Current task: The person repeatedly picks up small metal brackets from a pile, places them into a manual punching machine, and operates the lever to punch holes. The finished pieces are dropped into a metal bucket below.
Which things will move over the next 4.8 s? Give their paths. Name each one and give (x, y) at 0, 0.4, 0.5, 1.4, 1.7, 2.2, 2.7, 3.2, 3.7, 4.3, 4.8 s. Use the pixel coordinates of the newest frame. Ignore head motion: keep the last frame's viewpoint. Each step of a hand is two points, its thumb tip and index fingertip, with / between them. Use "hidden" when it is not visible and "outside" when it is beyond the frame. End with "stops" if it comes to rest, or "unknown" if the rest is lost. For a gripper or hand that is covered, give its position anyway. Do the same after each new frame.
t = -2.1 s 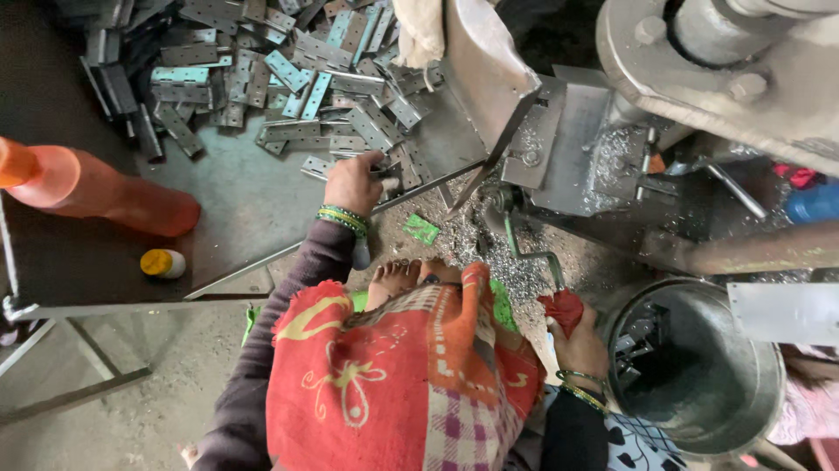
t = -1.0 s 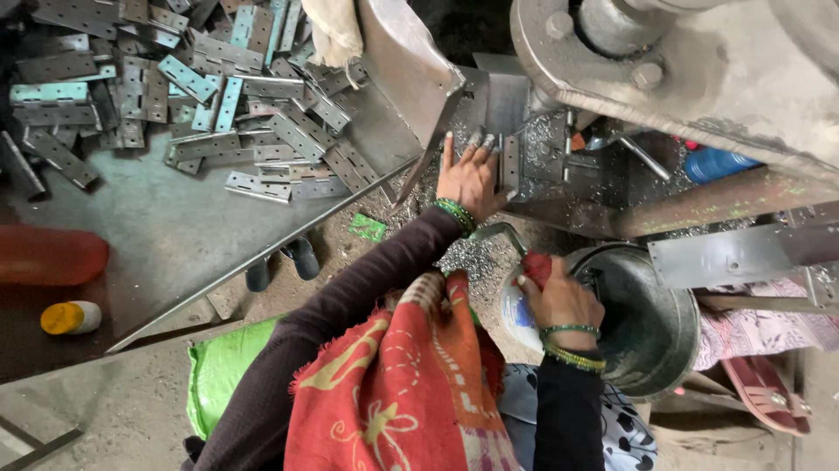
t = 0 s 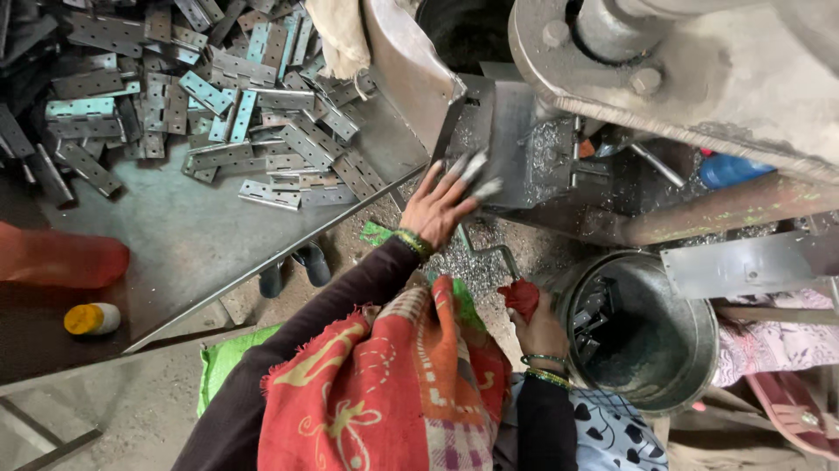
crank handle with red cloth grip: (520, 292) (522, 292) (522, 292) (525, 291) (539, 279) (531, 288) (522, 293) (523, 295) (520, 296) (532, 286) (519, 288)
steel hinge: (469, 181) (471, 184) (474, 184) (511, 158) (510, 161) (510, 157) (511, 146) (514, 129) (517, 114) hidden hidden
steel hinge: hidden hidden hidden hidden hidden hidden hidden hidden hidden (509, 192) (536, 172)
left hand: (477, 222)/(489, 190) (463, 220)/(462, 179) (465, 221)/(462, 181) (497, 196)/(500, 163) (495, 197)/(500, 169) (497, 192)/(498, 162) (501, 180)/(503, 151) (506, 158)/(510, 130) (503, 146)/(511, 119) (494, 223)/(502, 189) (537, 199)/(521, 156)
right hand: (511, 310)/(540, 287) (511, 311)/(543, 289) (512, 311)/(544, 289) (512, 304)/(541, 282) (532, 301)/(558, 282) (520, 308)/(546, 282) (511, 310)/(540, 288) (511, 316)/(538, 288) (510, 314)/(537, 288) (523, 311)/(549, 283) (510, 307)/(538, 285)

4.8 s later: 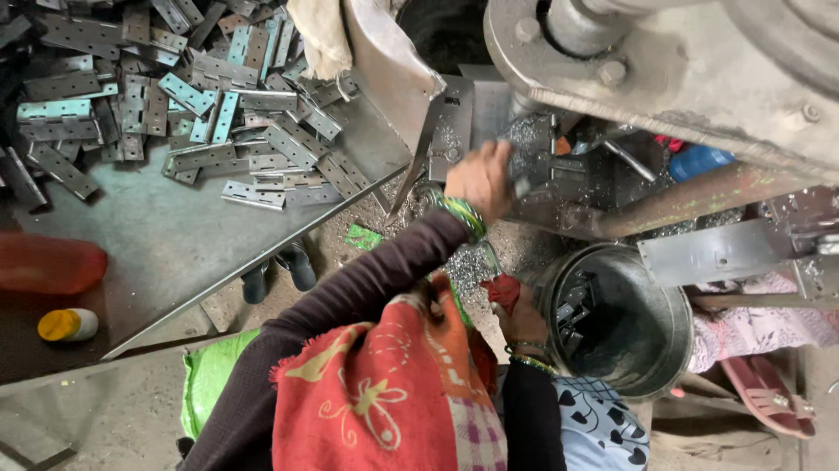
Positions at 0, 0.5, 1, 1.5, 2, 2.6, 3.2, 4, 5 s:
crank handle with red cloth grip: (502, 287) (524, 274) (512, 286) (505, 290) (507, 291) (510, 292) (510, 289) (511, 288) (504, 287)
steel hinge: (514, 170) (490, 168) (489, 161) (488, 158) (493, 146) (494, 130) (494, 117) (495, 118) hidden
left hand: (515, 196)/(499, 155) (498, 197)/(480, 155) (489, 195)/(482, 151) (475, 187)/(480, 153) (483, 178)/(485, 151) (486, 162)/(490, 134) (491, 149)/(495, 126) (483, 171)/(487, 158) (296, 151)/(311, 142)
right hand: (494, 306)/(520, 283) (517, 298)/(541, 276) (500, 299)/(525, 277) (496, 306)/(521, 283) (496, 308)/(519, 284) (498, 310)/(522, 287) (497, 308)/(522, 286) (501, 305)/(528, 277) (493, 304)/(523, 281)

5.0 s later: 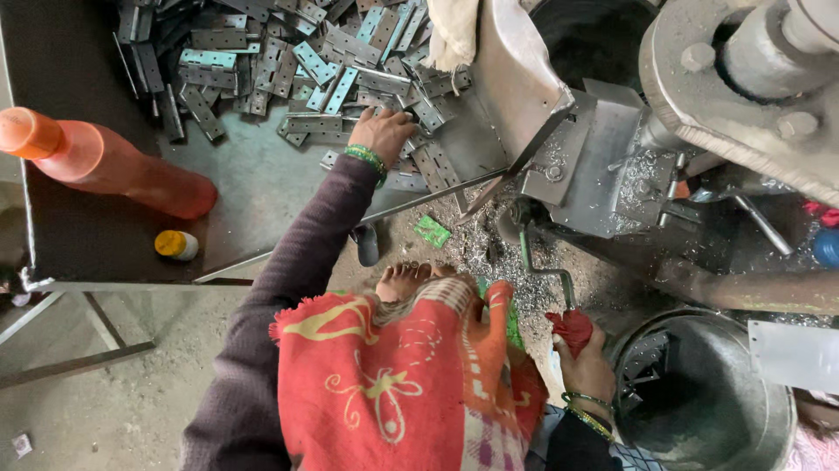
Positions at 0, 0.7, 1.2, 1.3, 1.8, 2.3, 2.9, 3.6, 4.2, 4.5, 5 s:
crank handle with red cloth grip: (572, 323) (573, 326) (572, 325) (572, 325) (570, 324) (574, 326) (576, 326) (574, 322) (604, 314) (573, 326) (578, 325)
steel hinge: hidden hidden (426, 120) (428, 120) (429, 111) (581, 186) (615, 196) (569, 194) (597, 196) (598, 185) (588, 209)
left hand: (399, 135)/(415, 129) (406, 138)/(413, 132) (417, 131)/(431, 123) (423, 123)/(430, 118) (421, 132)/(426, 125) (587, 196)/(572, 175) (597, 201)/(587, 181) (559, 198)/(565, 177) (579, 225)/(589, 179) (586, 226)/(592, 175) (586, 242)/(589, 196)
right hand: (555, 337)/(594, 323) (556, 339)/(596, 325) (556, 338)/(595, 326) (556, 338)/(594, 326) (555, 339)/(591, 321) (557, 341)/(594, 326) (558, 338)/(597, 324) (556, 336)/(594, 322) (591, 335)/(623, 322) (558, 341)/(594, 328) (560, 343)/(595, 334)

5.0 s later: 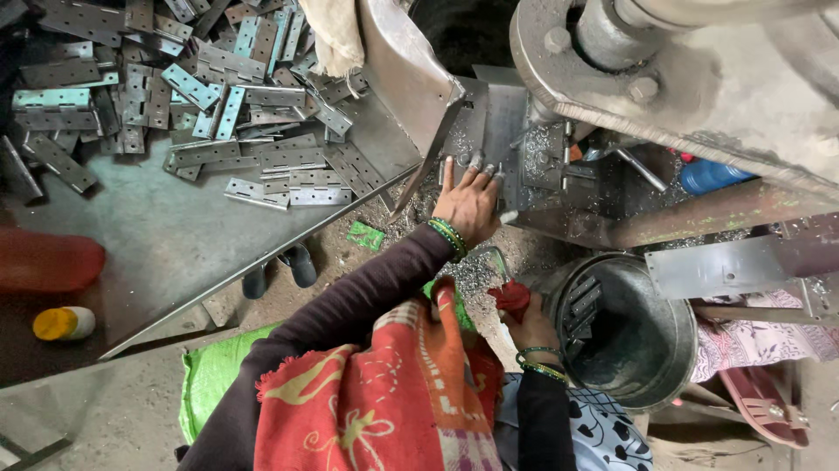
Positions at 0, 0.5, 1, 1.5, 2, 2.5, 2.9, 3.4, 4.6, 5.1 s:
crank handle with red cloth grip: (513, 293) (526, 284) (531, 277) (525, 286) (514, 295) (509, 294) (514, 294) (527, 284) (531, 275) (528, 282)
steel hinge: (497, 187) (500, 162) (500, 165) (499, 160) (503, 146) (504, 134) (507, 116) hidden hidden hidden
left hand: (501, 217)/(495, 174) (498, 189)/(494, 148) (492, 204)/(490, 162) (487, 198)/(491, 160) (491, 176)/(494, 148) (492, 165)/(495, 139) (494, 149)/(502, 117) (510, 199)/(495, 151) (490, 188)/(493, 150) (484, 196)/(489, 164)
right hand: (501, 313)/(529, 297) (518, 304)/(544, 284) (524, 298)/(551, 280) (519, 310)/(544, 291) (504, 315)/(529, 291) (500, 313)/(525, 287) (504, 309)/(532, 284) (518, 306)/(545, 280) (524, 294)/(552, 277) (518, 303)/(542, 286)

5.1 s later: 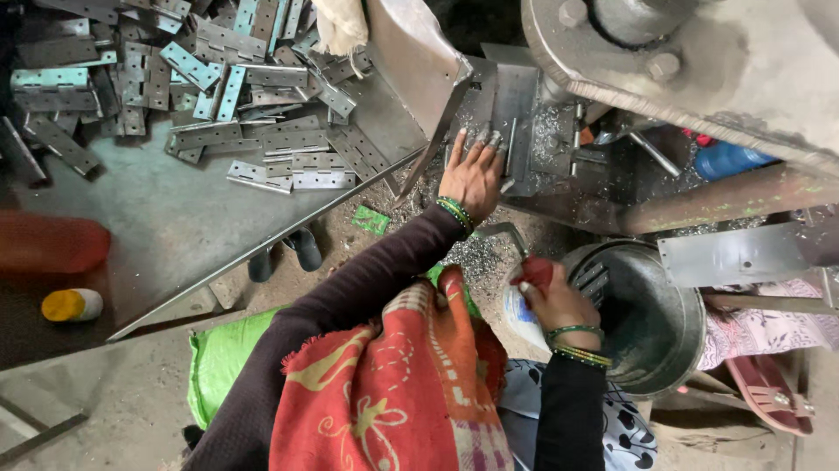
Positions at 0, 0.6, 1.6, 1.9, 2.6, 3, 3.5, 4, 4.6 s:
crank handle with red cloth grip: (535, 268) (532, 271) (516, 281) (536, 268) (531, 277) (512, 278) stops
steel hinge: (509, 147) (507, 140) (512, 113) (516, 100) (520, 56) hidden hidden hidden hidden
steel hinge: hidden hidden hidden hidden hidden hidden (361, 149) (357, 142) (358, 127)
left hand: (491, 180)/(497, 148) (495, 175)/(496, 151) (503, 151)/(502, 128) (506, 142)/(507, 121) (514, 149)/(512, 113) (401, 174)/(405, 143) (359, 136)/(346, 107) (361, 148)/(342, 111) (365, 140)/(353, 109)
right hand: (523, 290)/(549, 272) (522, 294)/(550, 278) (506, 299)/(534, 273) (531, 295)/(557, 271) (521, 301)/(550, 271) (505, 298)/(534, 272) stops

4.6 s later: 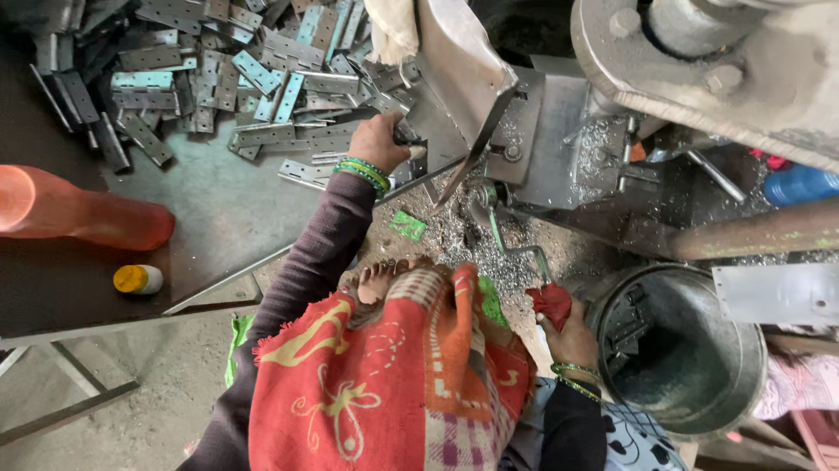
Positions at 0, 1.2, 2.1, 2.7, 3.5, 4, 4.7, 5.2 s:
crank handle with red cloth grip: (551, 298) (573, 283) (565, 293) (563, 296) (573, 286) (571, 292) (551, 294) (559, 294)
steel hinge: (405, 136) (552, 157) (556, 143) (558, 141) (564, 116) (564, 116) hidden hidden
steel hinge: hidden hidden hidden hidden hidden hidden (577, 174) (555, 169)
left hand: (411, 149)/(401, 118) (538, 191)/(541, 164) (541, 174)/(547, 153) (540, 173)/(550, 146) (550, 141)/(558, 118) (558, 152)/(561, 116) (578, 171)/(570, 160) (538, 200)/(547, 156)
right hand: (540, 316)/(572, 296) (560, 309)/(593, 285) (550, 306)/(584, 286) (547, 315)/(576, 293) (563, 312)/(592, 290) (563, 316)/(591, 292) (536, 310)/(569, 292) (544, 308)/(580, 296)

